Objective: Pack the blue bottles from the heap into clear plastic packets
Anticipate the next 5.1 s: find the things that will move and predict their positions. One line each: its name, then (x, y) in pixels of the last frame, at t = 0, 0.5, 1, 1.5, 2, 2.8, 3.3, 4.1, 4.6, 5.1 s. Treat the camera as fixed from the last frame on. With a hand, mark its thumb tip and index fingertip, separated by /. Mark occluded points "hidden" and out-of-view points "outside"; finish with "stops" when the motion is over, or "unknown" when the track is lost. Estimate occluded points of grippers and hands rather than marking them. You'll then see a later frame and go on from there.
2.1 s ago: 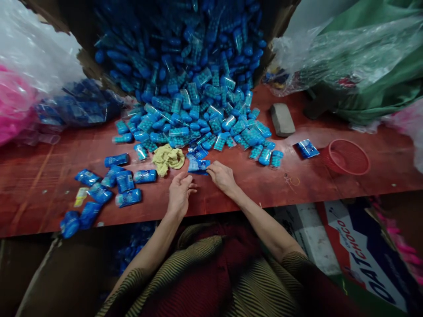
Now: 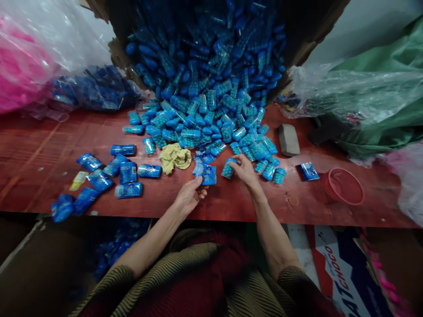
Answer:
blue printed plastic packet: (208, 175) (206, 180) (205, 179) (204, 181) (207, 184) (202, 184) (197, 181) (202, 188) stops
blue bottle: (229, 168) (226, 179) (224, 181) (223, 185) (221, 187) (210, 190) (208, 191) (207, 191) stops
left hand: (203, 176)/(203, 182) (199, 176)/(201, 184) (199, 175)/(201, 183) (200, 175)/(201, 184) (203, 179)/(202, 183) (206, 178)/(208, 178) (207, 185)/(209, 179) (213, 188)/(215, 189) (212, 192)/(214, 192) (212, 190)/(215, 193)
right hand: (228, 161)/(229, 159) (234, 175)/(234, 168) (230, 182)/(234, 175) (228, 187)/(232, 181) (227, 188)/(229, 182) (214, 192)/(218, 188) (214, 200)/(216, 179) (211, 200)/(208, 180) (211, 201)/(206, 183) (209, 201)/(208, 179)

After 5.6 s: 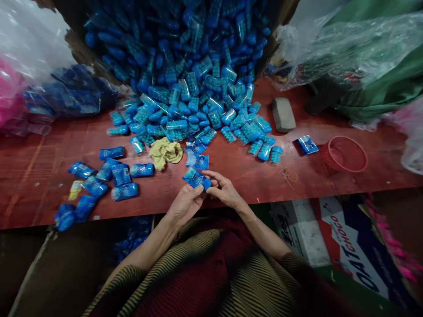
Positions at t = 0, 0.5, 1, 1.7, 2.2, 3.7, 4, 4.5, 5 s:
blue printed plastic packet: (194, 179) (189, 180) (124, 175) stops
blue bottle: (198, 180) (192, 181) (126, 176) stops
blue printed plastic packet: hidden (198, 161) (198, 161) (198, 162) (195, 163) (204, 168) (204, 168) (203, 173) (203, 172)
blue bottle: (228, 135) (228, 135) (228, 135) (228, 135) (228, 135) (228, 135) (228, 135) (225, 134) (224, 158)
left hand: (207, 185)/(210, 180) (194, 184)/(199, 180) (180, 178)/(186, 177) (199, 167)/(197, 171) (201, 169)/(200, 169) (207, 167)/(202, 169) (207, 165)/(204, 170) (198, 170)/(197, 178) (198, 170)/(199, 178)
right hand: (205, 190)/(199, 173) (201, 191)/(196, 175) (203, 164)/(203, 162) (204, 163)/(204, 161) (203, 170)/(202, 173) (205, 166)/(207, 171) (205, 164)/(209, 172) (223, 140)/(225, 133) (222, 157)/(224, 147)

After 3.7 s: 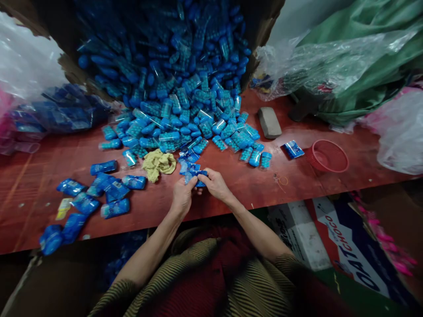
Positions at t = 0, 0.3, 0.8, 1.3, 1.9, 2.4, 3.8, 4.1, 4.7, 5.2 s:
blue bottle: (220, 143) (220, 143) (217, 143) (216, 167) (212, 176) (211, 180) (202, 187) (199, 190) (199, 190) (198, 186)
left hand: (200, 176)/(196, 179) (200, 174)/(198, 179) (192, 180)/(191, 188) (192, 179)/(194, 188) (193, 179)/(194, 187) (189, 181)/(191, 189) (193, 181)/(192, 181) (197, 183)/(195, 181) (200, 189)/(202, 183) (204, 186)/(203, 187)
right hand: (198, 175)/(201, 180) (199, 174)/(202, 181) (215, 149)/(217, 143) (214, 166)/(216, 156) (212, 181)/(213, 169) (210, 186)/(212, 174) (207, 193)/(200, 180) (203, 198)/(197, 184) (206, 198)/(202, 176) (205, 186)/(205, 182)

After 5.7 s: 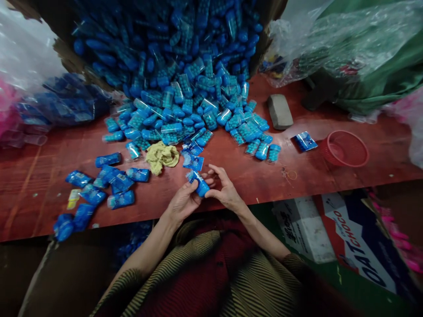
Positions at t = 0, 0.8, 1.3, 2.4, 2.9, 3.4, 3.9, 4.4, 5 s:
left hand: (200, 179)/(204, 175) (204, 180)/(207, 178) (208, 184)/(208, 182) (204, 183)/(207, 182) (206, 184)/(210, 183) (203, 186)/(208, 183) (202, 186)/(208, 184) (200, 189)/(204, 183) (201, 186)/(205, 183)
right hand: (203, 193)/(205, 168) (208, 190)/(203, 171) (212, 190)/(203, 175) (205, 190)/(198, 176) (205, 189)/(198, 174) (205, 191)/(199, 171) (202, 192)/(198, 173) (207, 194)/(201, 174) (204, 193)/(199, 177)

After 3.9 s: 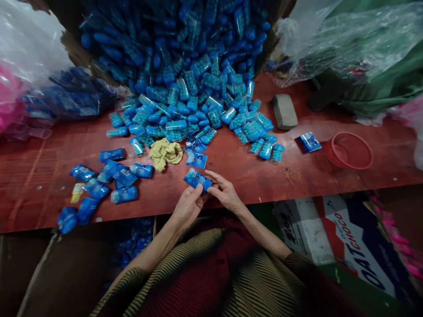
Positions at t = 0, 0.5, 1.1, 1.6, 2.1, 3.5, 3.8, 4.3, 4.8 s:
blue printed plastic packet: (196, 179) (195, 181) (197, 179) (134, 178) hidden (109, 175) stops
blue bottle: (200, 180) (198, 183) (200, 182) (137, 179) hidden (111, 173) stops
blue printed plastic packet: hidden (199, 160) (199, 160) (199, 160) hidden (194, 168) (193, 169) (188, 174) (194, 163)
left hand: (206, 183)/(212, 181) (203, 186)/(207, 180) (205, 183)/(208, 180) (132, 179)/(150, 172) (172, 163)/(167, 151) (199, 168)/(197, 169) (199, 167)/(198, 171) (193, 174)/(191, 176) (197, 166)/(195, 164)
right hand: (206, 189)/(202, 170) (211, 191)/(204, 172) (207, 190)/(203, 174) (201, 177)/(197, 168) (176, 160)/(173, 145) (200, 166)/(198, 164) (200, 164)/(202, 171) (198, 159)/(196, 163) (217, 159)/(212, 144)

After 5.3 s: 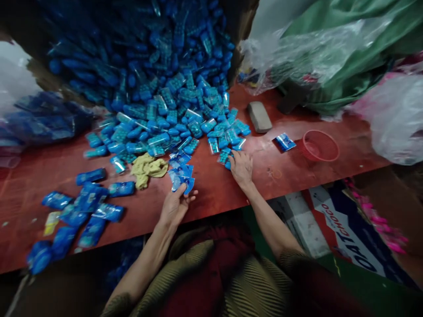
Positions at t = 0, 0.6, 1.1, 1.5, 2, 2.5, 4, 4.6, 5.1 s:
blue printed plastic packet: (183, 183) (178, 193) (177, 192) (177, 194) (179, 193) (175, 195) (177, 194) (182, 197) (97, 206)
blue bottle: hidden (208, 161) (208, 161) (208, 159) (196, 187) (194, 188) (188, 199) (186, 199) (99, 204)
blue bottle: (226, 158) (218, 175) stops
blue bottle: (236, 156) (231, 165) stops
left hand: (188, 183)/(184, 188) (185, 189)/(183, 189) (181, 188)/(181, 192) (175, 192)/(178, 199) (176, 190)/(180, 199) (174, 194)/(178, 199) (186, 198)/(189, 189) (189, 197)/(195, 199) (149, 199)/(156, 195)
right hand: (230, 154)/(231, 149) (183, 186)/(183, 191) (191, 175)/(194, 179) (206, 164)/(207, 153) (200, 179)/(202, 171) (198, 187)/(202, 175) (193, 206)/(189, 180) (191, 205)/(183, 189) (184, 177)/(182, 170)

